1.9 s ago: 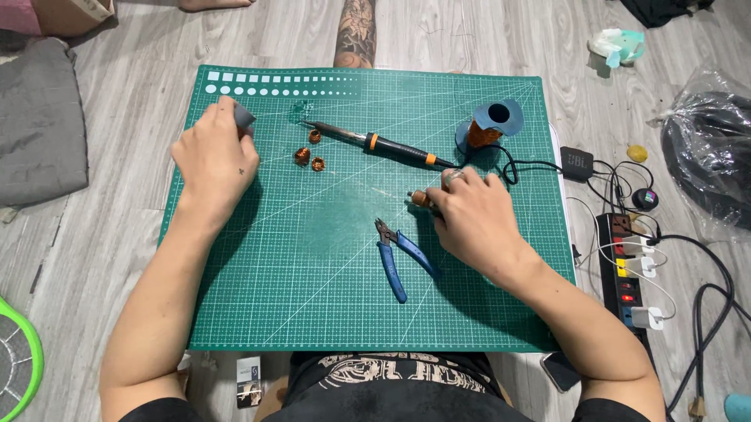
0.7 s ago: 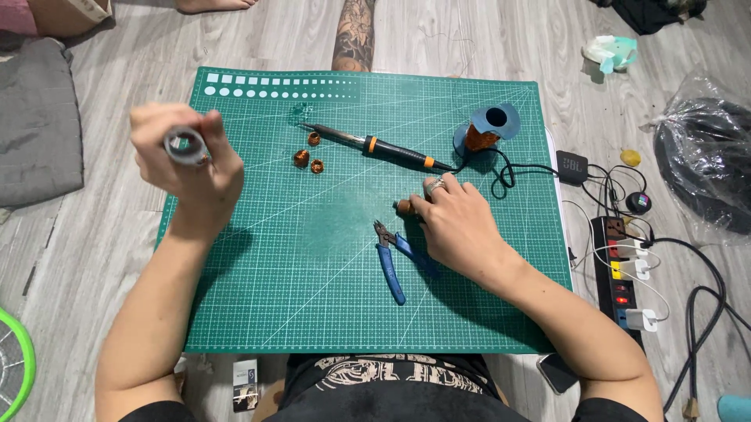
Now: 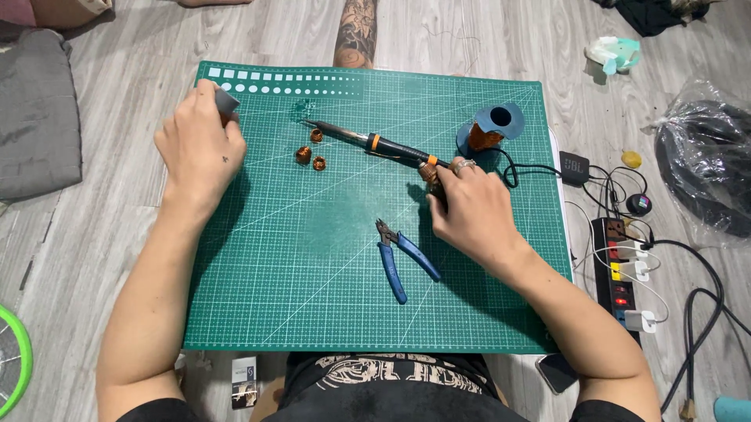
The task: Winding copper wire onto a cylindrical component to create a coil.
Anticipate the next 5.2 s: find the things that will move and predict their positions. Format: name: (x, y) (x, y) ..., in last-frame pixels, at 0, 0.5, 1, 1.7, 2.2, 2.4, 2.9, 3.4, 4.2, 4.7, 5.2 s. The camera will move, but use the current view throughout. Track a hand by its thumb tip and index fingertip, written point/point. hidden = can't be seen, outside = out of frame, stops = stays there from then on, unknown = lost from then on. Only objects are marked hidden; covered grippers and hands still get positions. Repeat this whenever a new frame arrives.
grey tube wound with copper wire: (224, 103) (196, 101) (209, 87) (354, 193) (314, 144) (300, 135) (258, 106) (348, 199) (369, 199) (381, 225) (386, 218)
motor armature with metal shaft: (434, 182) (436, 183) (427, 191) (438, 215) stops
left hand: (226, 118)/(212, 101) (200, 117)/(185, 99) (224, 90)/(209, 80) (375, 199)/(353, 173) (340, 145)/(312, 128) (323, 132)/(294, 119) (285, 105)/(264, 99) (359, 221)/(369, 194) (381, 219)/(383, 185) (383, 243)/(397, 214) (383, 232)/(392, 190)
right hand: (434, 201)/(437, 171) (442, 199)/(436, 173) (437, 208)/(430, 167) (379, 232)/(382, 198) (392, 229)/(390, 188) (394, 235)/(390, 196) (419, 174)/(407, 165) (436, 164)/(429, 151) (393, 215)/(391, 204) (402, 209)/(402, 202) (402, 201)/(404, 198)

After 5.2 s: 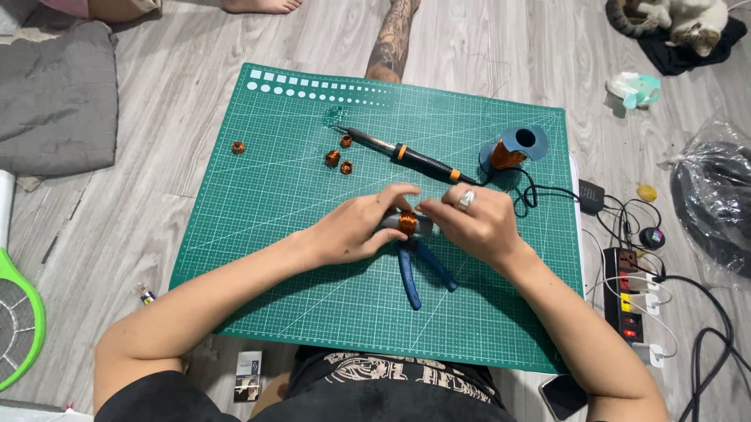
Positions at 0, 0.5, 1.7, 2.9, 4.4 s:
grey tube wound with copper wire: (407, 223) (394, 196) (395, 192) (416, 232) (408, 196)
left hand: (402, 236)/(416, 196) (402, 210)/(394, 185) (400, 204)/(402, 181) (410, 246)/(425, 218) (404, 206)/(422, 182)
right hand: (424, 208)/(427, 205) (419, 216)/(409, 208) (412, 215)/(414, 207) (425, 201)/(429, 193) (425, 206)/(425, 196)

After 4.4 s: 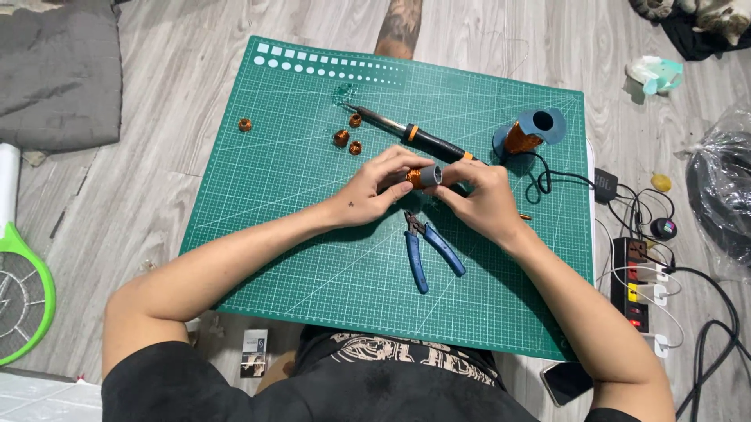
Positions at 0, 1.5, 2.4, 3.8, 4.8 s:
grey tube wound with copper wire: (418, 178) (396, 157) (359, 120) (280, 61) (353, 108)
motor armature with metal shaft: (462, 190) (445, 216) (453, 193) (464, 180) (464, 187)
left hand: (413, 189)/(432, 164) (407, 170)/(404, 145) (372, 128)/(362, 105) (296, 60)/(278, 47) (363, 113)/(365, 99)
right hand: (434, 190)/(435, 179) (453, 233)/(430, 187) (459, 207)/(443, 179) (448, 197)/(450, 166) (453, 206)/(456, 172)

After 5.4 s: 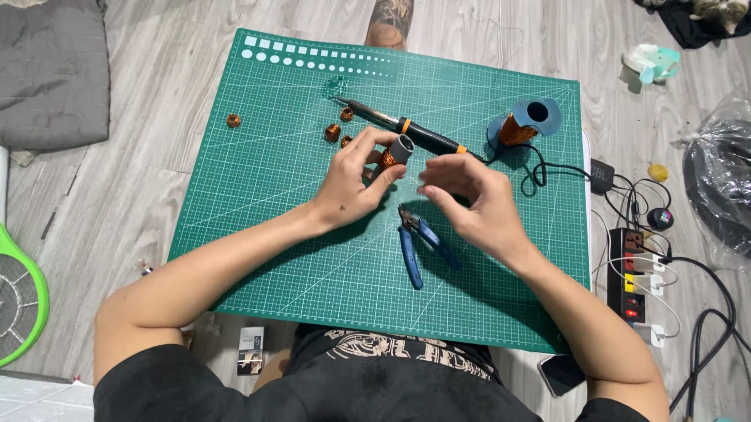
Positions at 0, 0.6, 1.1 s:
grey tube wound with copper wire: (393, 156) (407, 183) (405, 202)
left hand: (404, 169)/(400, 144) (407, 198)/(424, 171) (413, 223)/(421, 181)
right hand: (431, 188)/(428, 167) (433, 185)/(430, 180) (429, 187)/(433, 184)

